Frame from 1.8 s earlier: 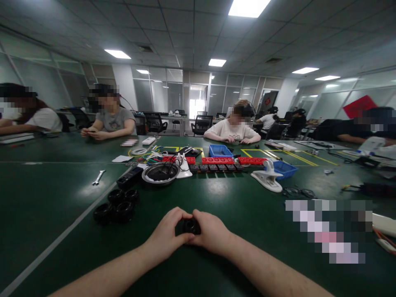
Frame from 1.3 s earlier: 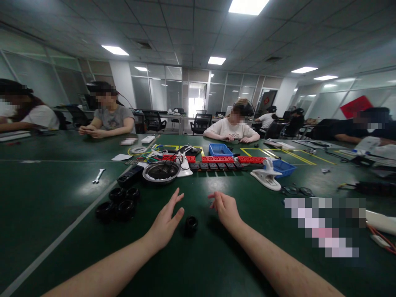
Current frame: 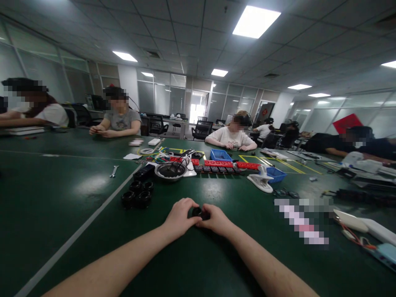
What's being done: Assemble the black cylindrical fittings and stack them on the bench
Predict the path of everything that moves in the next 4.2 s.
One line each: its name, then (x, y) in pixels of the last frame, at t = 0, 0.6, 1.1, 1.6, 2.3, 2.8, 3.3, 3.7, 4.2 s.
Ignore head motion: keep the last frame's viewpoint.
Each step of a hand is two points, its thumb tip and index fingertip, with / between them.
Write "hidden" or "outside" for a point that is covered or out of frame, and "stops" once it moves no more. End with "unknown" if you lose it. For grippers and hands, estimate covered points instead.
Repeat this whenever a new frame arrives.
black cylindrical fitting: (197, 214) (196, 217) (196, 217) (197, 220) (197, 218) (197, 220) (191, 221) (198, 218) (195, 215)
left hand: (200, 218)/(200, 209) (198, 224)/(204, 213) (199, 224)/(202, 212) (201, 226)/(204, 217) (201, 226)/(204, 215) (201, 226)/(204, 214) (200, 223)/(202, 208) (197, 225)/(203, 214) (196, 221)/(197, 212)
right hand: (198, 225)/(201, 217) (201, 229)/(199, 220) (195, 231)/(196, 215) (209, 226)/(210, 205) (215, 202)/(212, 198) unknown

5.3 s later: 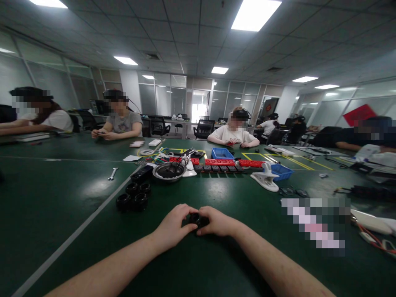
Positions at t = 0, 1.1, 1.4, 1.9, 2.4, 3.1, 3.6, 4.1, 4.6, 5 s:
right hand: (198, 236)/(196, 225) (192, 234)/(197, 223) (187, 230)/(195, 219) (196, 233)/(198, 223) (191, 229)/(194, 216) (189, 229)/(197, 218) (195, 234)/(199, 223) (196, 230)/(195, 220) (190, 232)/(198, 220) (198, 229)/(195, 221)

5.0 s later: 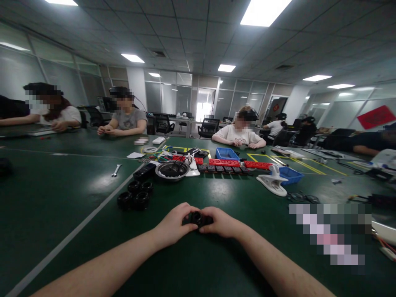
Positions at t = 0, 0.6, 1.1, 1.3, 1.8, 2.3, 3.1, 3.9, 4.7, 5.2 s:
right hand: (200, 233)/(197, 224) (197, 236)/(199, 223) (191, 233)/(200, 222) (196, 237)/(196, 219) (192, 236)/(202, 223) (197, 235)/(194, 216) (196, 237)/(196, 220) (198, 238)/(198, 222) (200, 234)/(199, 223) (191, 235)/(198, 217)

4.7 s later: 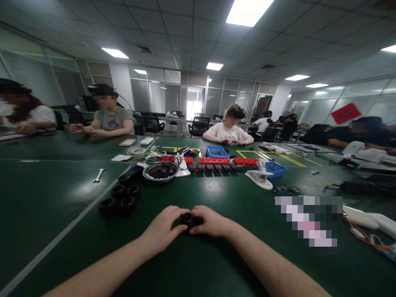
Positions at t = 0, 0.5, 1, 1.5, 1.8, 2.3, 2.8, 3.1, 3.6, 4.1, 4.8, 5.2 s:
black cylindrical fitting: (187, 219) (185, 220) (179, 224) (146, 232) (110, 227) (110, 228) (110, 228) (110, 228) (110, 228) (107, 221) (105, 219) (106, 218)
black round fitting cap: hidden (190, 218) (191, 210) (194, 213) (195, 212) (181, 222) hidden hidden hidden hidden hidden hidden
left hand: (185, 226)/(191, 214) (187, 226)/(187, 216) (187, 231)/(184, 224) (148, 237)/(148, 226) (110, 233)/(106, 224) (153, 259)/(153, 238) (163, 241)/(168, 232) (118, 270)/(125, 250) (114, 213)/(109, 202) (117, 219)/(117, 204) (115, 221)/(114, 211) (111, 215)/(111, 204)
right hand: (190, 235)/(189, 224) (180, 238)/(188, 218) (186, 216)/(187, 206) (191, 218)/(190, 206) (192, 216)/(191, 206) (190, 215)/(190, 212) (196, 208)/(192, 206) (193, 209)/(191, 213) (194, 209)/(193, 213) (193, 209)/(193, 211) (196, 203)/(198, 217) (198, 202)/(198, 216)

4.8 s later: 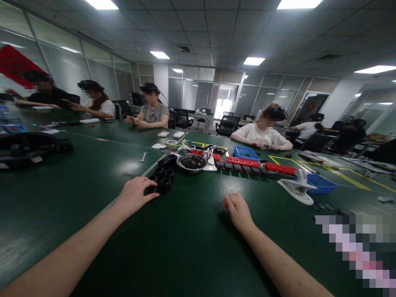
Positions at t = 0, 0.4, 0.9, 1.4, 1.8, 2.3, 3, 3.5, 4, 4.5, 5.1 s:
black cylindrical fitting: (170, 173) (170, 173) (170, 173) (168, 173) (179, 178) (220, 205) (232, 212) (224, 214) (223, 214) (221, 212) (223, 215)
left hand: (158, 194)/(157, 186) (158, 187)/(157, 179) (169, 206)/(178, 201) (181, 226)/(187, 220) (181, 224)/(187, 220) (183, 227)/(186, 228) (224, 227)/(225, 205) (223, 228)/(223, 210) (221, 223)/(220, 213) (222, 224)/(219, 212) (224, 225)/(218, 214)
right hand: (225, 196)/(225, 210) (226, 196)/(225, 209) (198, 194)/(200, 181) (166, 170)/(168, 169) (173, 177)/(176, 177) (215, 206)/(213, 200) (229, 209)/(224, 197) (229, 220)/(221, 205) (222, 222)/(224, 209) (226, 220)/(221, 198) (218, 221)/(220, 201)

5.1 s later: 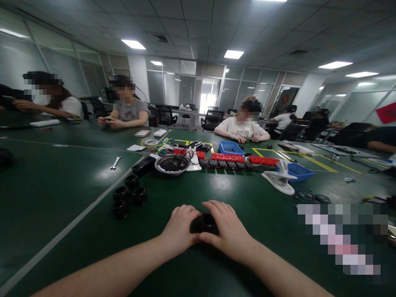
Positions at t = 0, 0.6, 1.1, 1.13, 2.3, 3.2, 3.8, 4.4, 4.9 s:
left hand: (207, 236)/(202, 222) (205, 235)/(202, 220) (206, 236)/(202, 223) (206, 237)/(202, 224) (206, 237)/(204, 224) (207, 239)/(201, 224) (203, 247)/(204, 220) (203, 247)/(207, 226) (209, 248)/(201, 229)
right hand: (200, 234)/(203, 208) (205, 238)/(196, 206) (195, 240)/(210, 235) (194, 242)/(209, 238) (199, 238)/(205, 208) (201, 232)/(206, 219) (206, 242)/(201, 208) (213, 238)/(197, 226) (204, 242)/(204, 225)

